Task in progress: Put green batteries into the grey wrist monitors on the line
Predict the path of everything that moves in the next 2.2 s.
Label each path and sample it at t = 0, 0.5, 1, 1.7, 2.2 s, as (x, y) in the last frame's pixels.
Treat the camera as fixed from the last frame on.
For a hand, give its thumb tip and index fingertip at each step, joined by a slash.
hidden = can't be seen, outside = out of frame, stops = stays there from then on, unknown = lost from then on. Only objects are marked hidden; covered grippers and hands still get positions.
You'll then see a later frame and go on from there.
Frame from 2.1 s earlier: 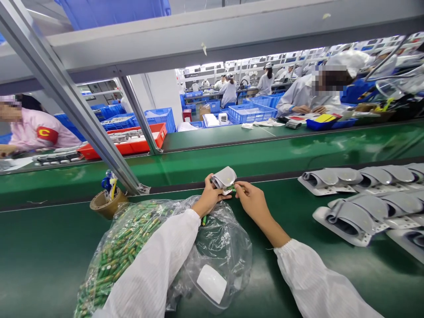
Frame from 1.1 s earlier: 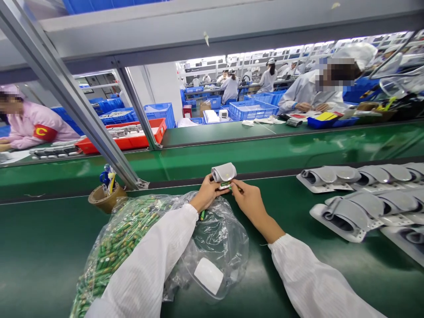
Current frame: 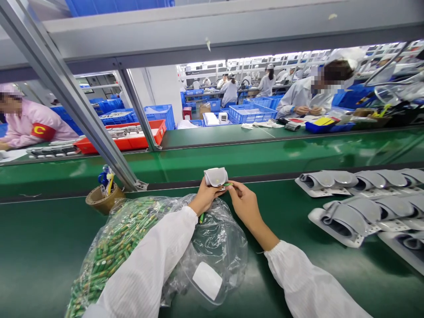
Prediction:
grey wrist monitor: (216, 179) (221, 179) stops

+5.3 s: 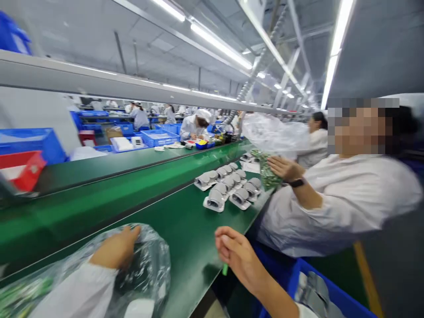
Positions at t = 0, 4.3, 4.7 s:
large clear bag of green batteries: (86, 278) (127, 241) (127, 241)
left hand: (130, 261)/(144, 235) (170, 204)/(167, 208) (142, 202)/(139, 205)

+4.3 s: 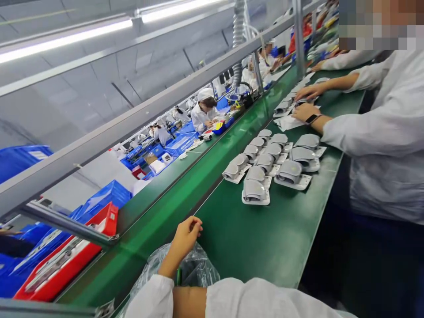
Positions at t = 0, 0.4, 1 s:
large clear bag of green batteries: (174, 278) (174, 278) outside
left hand: (201, 222)/(201, 226) (173, 232)/(174, 232) unknown

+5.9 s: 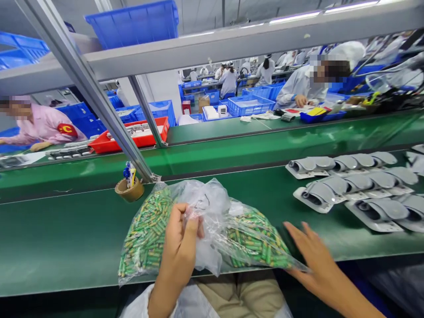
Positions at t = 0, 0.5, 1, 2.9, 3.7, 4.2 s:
smaller translucent bag of green batteries: (235, 231) (202, 228) (152, 229) (140, 198) (70, 205) (79, 194)
left hand: (193, 213)/(195, 220) (190, 221)/(198, 232) (109, 210)/(100, 211) (176, 244)/(168, 239) (133, 220)/(137, 230) (105, 219)/(110, 222)

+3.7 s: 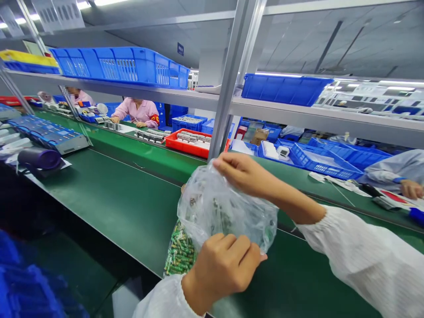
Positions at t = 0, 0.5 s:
smaller translucent bag of green batteries: (227, 214) (234, 208)
left hand: (265, 254)/(252, 260) (237, 236)/(238, 241)
right hand: (220, 149)/(239, 166) (232, 158)/(244, 173)

